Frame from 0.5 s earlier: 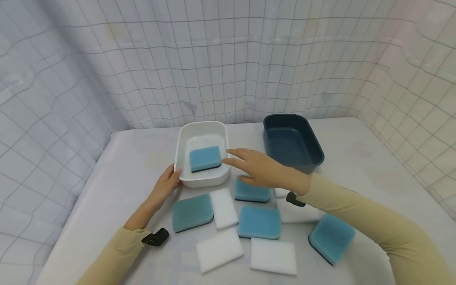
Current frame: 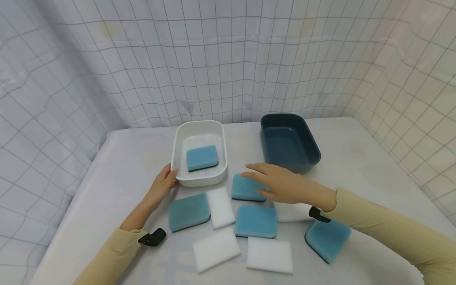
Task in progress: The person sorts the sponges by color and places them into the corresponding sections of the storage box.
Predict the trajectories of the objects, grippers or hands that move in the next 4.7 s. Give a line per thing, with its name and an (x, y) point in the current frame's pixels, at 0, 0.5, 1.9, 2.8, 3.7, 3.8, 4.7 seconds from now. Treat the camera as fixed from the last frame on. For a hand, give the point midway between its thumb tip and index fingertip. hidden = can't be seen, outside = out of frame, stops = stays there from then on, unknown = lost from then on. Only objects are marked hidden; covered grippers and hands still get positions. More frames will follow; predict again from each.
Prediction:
blue sponge: (328, 236) (328, 236) (328, 236) (330, 237) (309, 212) (304, 208) (270, 177)
right hand: (242, 183) (271, 195) (318, 244) (316, 242) (297, 215) (293, 212) (261, 182)

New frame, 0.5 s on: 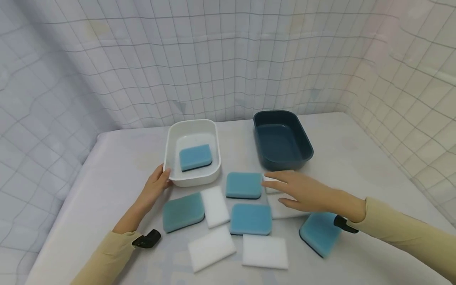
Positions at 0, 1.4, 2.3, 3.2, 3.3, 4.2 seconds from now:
blue sponge: (321, 230) (321, 230) (321, 232) (300, 207) (295, 204) (262, 174)
right hand: (264, 192) (312, 239) (309, 236) (289, 211) (285, 208) (254, 180)

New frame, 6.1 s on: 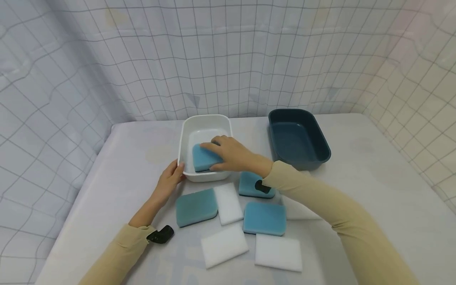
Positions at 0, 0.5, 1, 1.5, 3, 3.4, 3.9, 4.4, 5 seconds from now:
blue sponge: (257, 184) (257, 184) (257, 184) (257, 184) (256, 182) (256, 181) (256, 180) (258, 173) (253, 155)
right hand: (198, 158) (213, 155) (236, 160) (250, 176) (255, 184) (254, 184) (255, 181) (258, 175) (254, 158)

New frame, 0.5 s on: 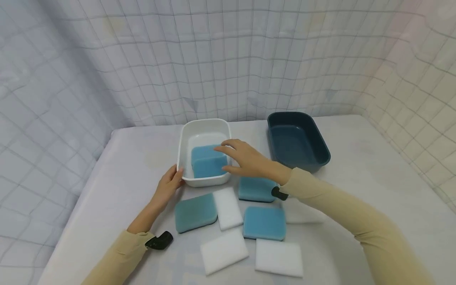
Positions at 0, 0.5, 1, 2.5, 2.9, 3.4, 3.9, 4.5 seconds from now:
blue sponge: (257, 188) (257, 188) (257, 188) (255, 186) (255, 185) (255, 184) (258, 177) (252, 159)
right hand: (212, 160) (236, 165) (250, 180) (255, 188) (254, 188) (255, 186) (257, 179) (253, 162)

